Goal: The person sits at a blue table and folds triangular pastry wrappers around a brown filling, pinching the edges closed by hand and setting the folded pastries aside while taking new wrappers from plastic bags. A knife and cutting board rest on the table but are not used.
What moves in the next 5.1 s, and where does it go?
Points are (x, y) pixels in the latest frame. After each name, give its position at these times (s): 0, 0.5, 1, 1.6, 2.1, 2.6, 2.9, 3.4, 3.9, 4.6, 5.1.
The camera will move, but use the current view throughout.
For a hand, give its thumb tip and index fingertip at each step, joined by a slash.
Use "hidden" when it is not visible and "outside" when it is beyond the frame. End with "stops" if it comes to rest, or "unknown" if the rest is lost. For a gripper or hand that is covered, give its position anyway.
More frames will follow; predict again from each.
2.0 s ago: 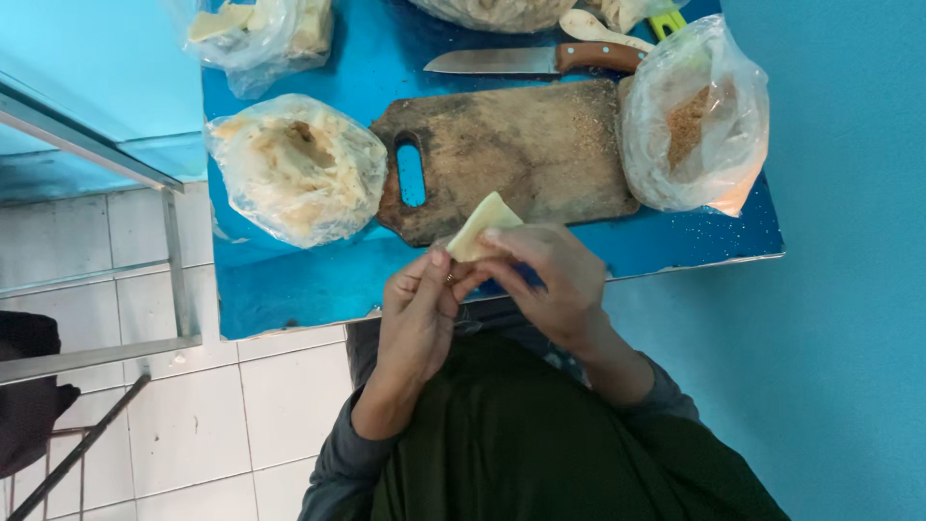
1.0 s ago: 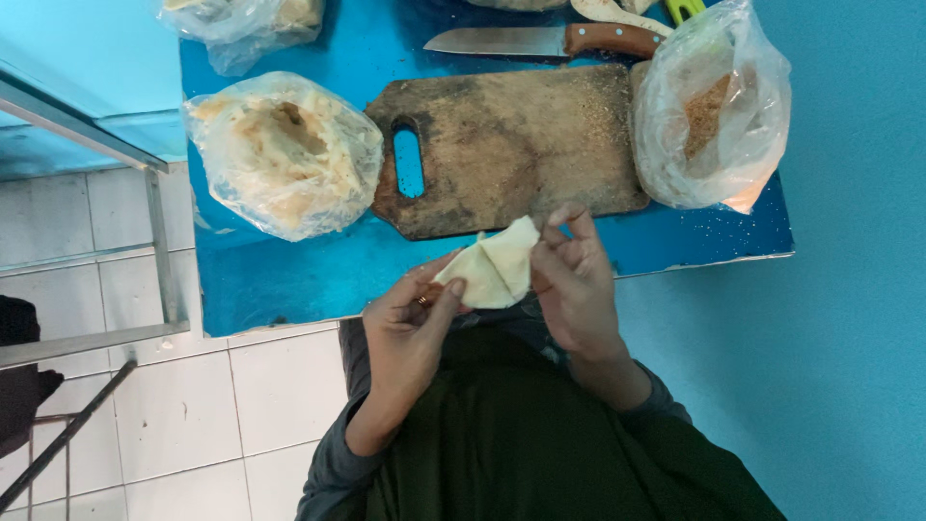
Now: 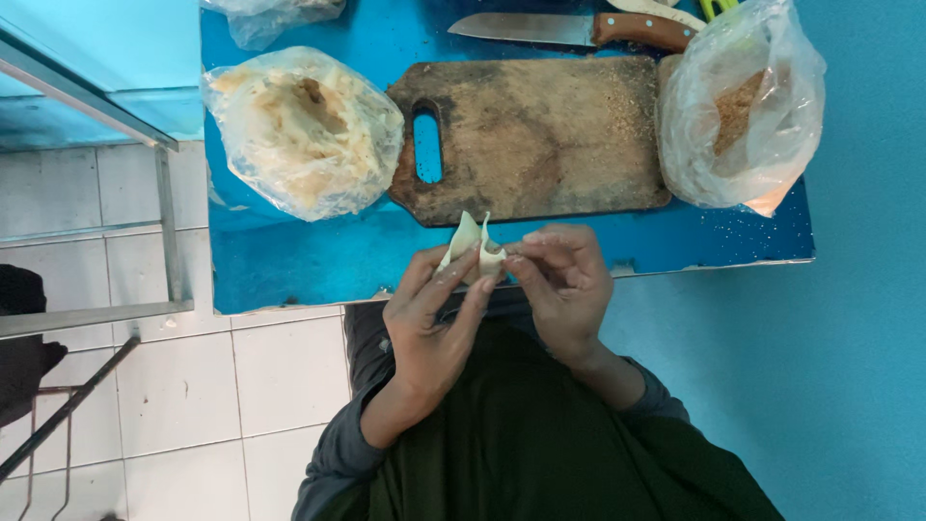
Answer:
pale triangular pastry wrapper: (491, 252) (485, 248) (577, 184) (478, 137) stops
pale triangular pastry wrapper: (491, 256) (485, 254) (577, 184) (565, 180) (503, 228) (488, 162) stops
pale triangular pastry wrapper: (462, 240) (465, 238) (437, 247) (422, 256) (454, 248) (339, 252) (325, 247) (314, 250) stops
left hand: (485, 280)/(475, 246) (479, 267)/(475, 248) (411, 267)/(424, 256) (390, 275)/(409, 261) (438, 278)/(446, 245) (341, 273)/(327, 236) (337, 271)/(290, 230) (519, 224)/(515, 186) (525, 216)/(513, 191) (525, 220)/(501, 184) (524, 222)/(497, 183)
right hand: (515, 264)/(540, 238) (511, 272)/(549, 229) (615, 182)/(643, 153) (502, 161)/(516, 97) (523, 221)/(536, 178) (504, 186)/(504, 178) (501, 204)/(495, 189) (415, 116)/(377, 97) (331, 116)/(346, 125) (562, 138)/(499, 133) (535, 116)/(498, 74)

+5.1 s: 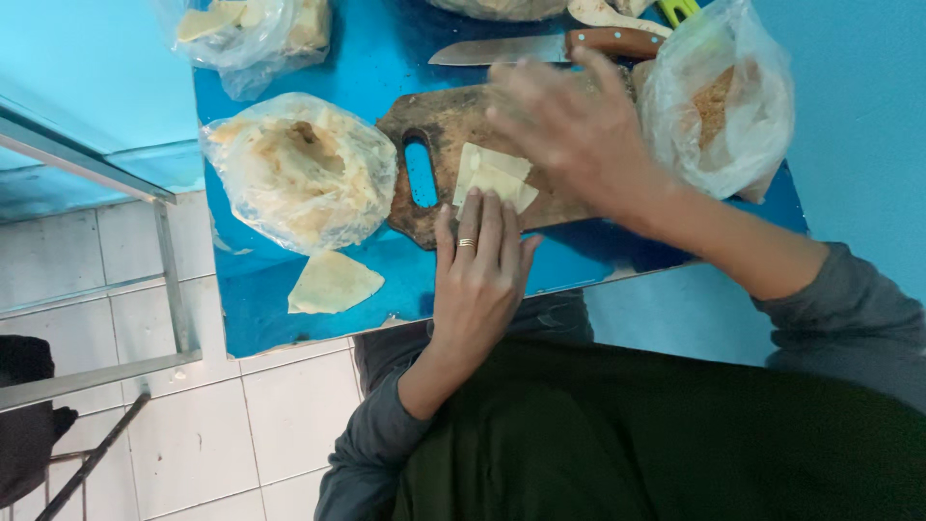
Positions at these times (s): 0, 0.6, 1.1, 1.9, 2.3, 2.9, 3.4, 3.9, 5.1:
left hand: (531, 238)/(502, 203) (531, 240)/(500, 204) (530, 245)/(499, 211) (552, 245)/(522, 201) (474, 235)/(462, 224) (470, 225)/(458, 222) (469, 224)/(465, 221) (470, 223)/(466, 223) (494, 213)/(494, 205)
right hand: (531, 137)/(492, 103) (485, 133)/(386, 134) (405, 143)/(367, 144) (751, 104)/(737, 37) (710, 101)/(737, 55) (744, 89)/(813, 5) (495, 216)/(497, 176) (527, 219)/(510, 189) (537, 192)/(549, 139)

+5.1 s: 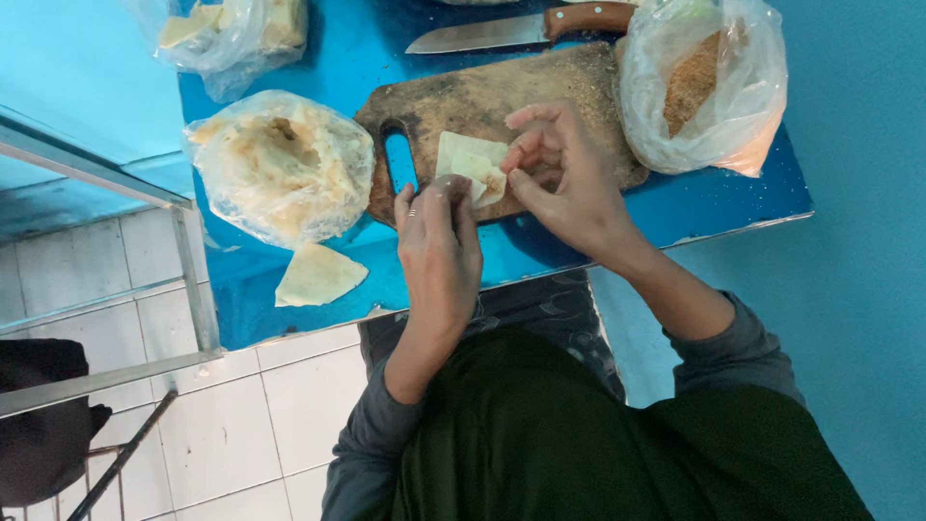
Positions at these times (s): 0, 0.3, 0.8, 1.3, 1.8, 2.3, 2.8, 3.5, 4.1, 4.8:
pale triangular pastry wrapper: (483, 177) (479, 176) (474, 175) (468, 157) (459, 148) (457, 145) (457, 144) (456, 142) (451, 141) hidden
left hand: (465, 198)/(463, 189) (467, 195)/(460, 191) (463, 217)/(462, 196) (466, 180)/(456, 177) (464, 184)/(461, 176) (464, 178)/(455, 175) (458, 172)/(453, 166) (453, 180)/(453, 164) (439, 203)/(443, 184) (434, 206)/(441, 182)
right hand: (509, 176)/(516, 122) (501, 180)/(513, 130) (500, 192)/(488, 166) (483, 174)/(481, 140) (491, 179)/(488, 150) (481, 162)/(487, 135) (483, 175)/(490, 157) (479, 164)/(478, 150) (463, 144)/(453, 125) (468, 132)/(457, 91)

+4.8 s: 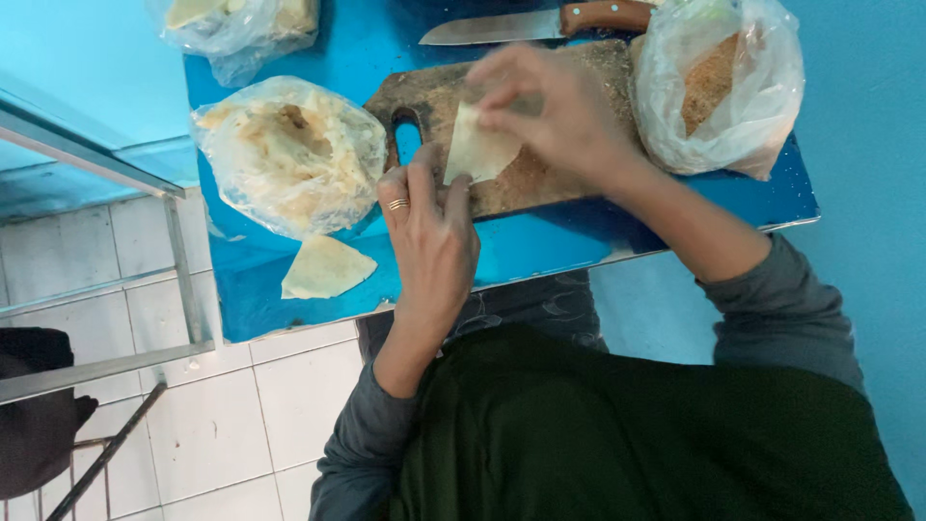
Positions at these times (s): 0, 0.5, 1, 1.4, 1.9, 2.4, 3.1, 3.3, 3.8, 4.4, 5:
pale triangular pastry wrapper: (479, 148) (479, 148) (479, 148) (479, 148) (479, 148) (479, 148) (479, 148) (479, 148) (496, 165) (488, 164) (487, 159)
left hand: (448, 200)/(457, 176) (455, 199)/(459, 184) (456, 197)/(460, 171) (447, 202)/(442, 180) (449, 197)/(443, 191) (448, 199)/(446, 198) (451, 204)/(451, 197) (459, 190)/(457, 193) (471, 190)/(469, 156) (475, 196)/(471, 181) (477, 200)/(469, 187)

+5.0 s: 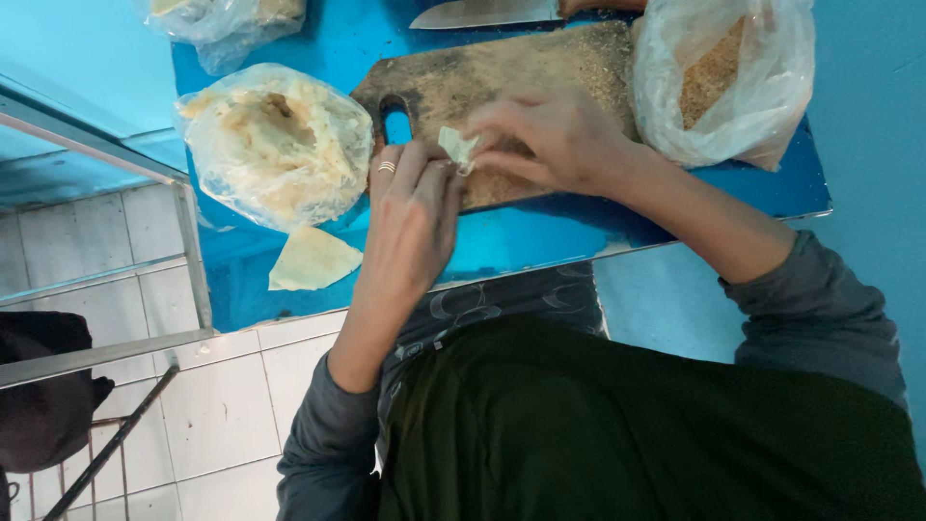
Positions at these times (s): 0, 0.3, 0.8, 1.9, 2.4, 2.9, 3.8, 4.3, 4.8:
pale triangular pastry wrapper: (457, 149) (455, 147) (453, 143) (450, 135) (448, 134) (434, 132) (445, 158) (453, 177) (470, 200)
left hand: (459, 191)/(450, 178) (452, 163)/(443, 163) (450, 163)/(447, 155) (447, 154)/(441, 137) (439, 158)/(433, 132) (240, 238)/(208, 247) (446, 243)/(438, 208) (467, 234)/(428, 168) (460, 222)/(456, 192)
right hand: (481, 167)/(469, 127) (476, 150)/(472, 119) (480, 153)/(476, 131) (473, 157)/(469, 132) (465, 144)/(456, 115) (452, 110)/(419, 71) (460, 230)/(425, 153) (466, 179)/(469, 95) (489, 207)/(493, 146)

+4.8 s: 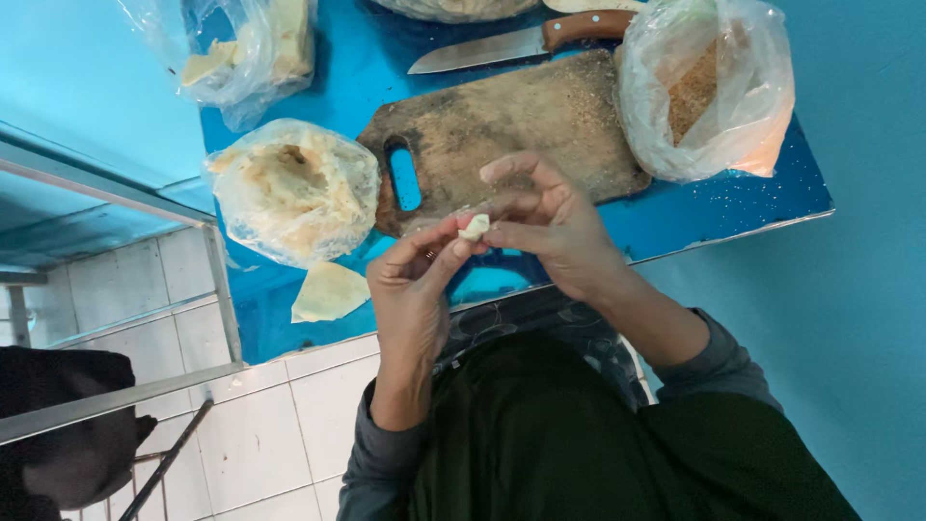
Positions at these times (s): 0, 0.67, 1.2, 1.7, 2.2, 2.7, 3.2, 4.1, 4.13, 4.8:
pale triangular pastry wrapper: (475, 227) (501, 257) (490, 244) (462, 60) hidden hidden hidden hidden hidden hidden
pale triangular pastry wrapper: (328, 292) (328, 292) (328, 292) (328, 292) (333, 290) (422, 256) (461, 204) (488, 192) (485, 195) (494, 167)
left hand: (466, 249)/(460, 221) (492, 274)/(482, 253) (472, 254)/(476, 239) (381, 276)/(342, 237) (316, 302)/(288, 291) (392, 269)/(373, 255) (446, 195)/(432, 180) (461, 230)/(458, 199) (438, 236)/(433, 206) (399, 240)/(396, 217)
right hand: (492, 233)/(492, 175) (521, 253)/(524, 192) (504, 244)/(507, 171) (497, 42)/outside outside (458, 276)/(423, 185) (489, 239)/(504, 185) (487, 201)/(509, 124) (480, 205)/(493, 132) (501, 167)/(495, 112)

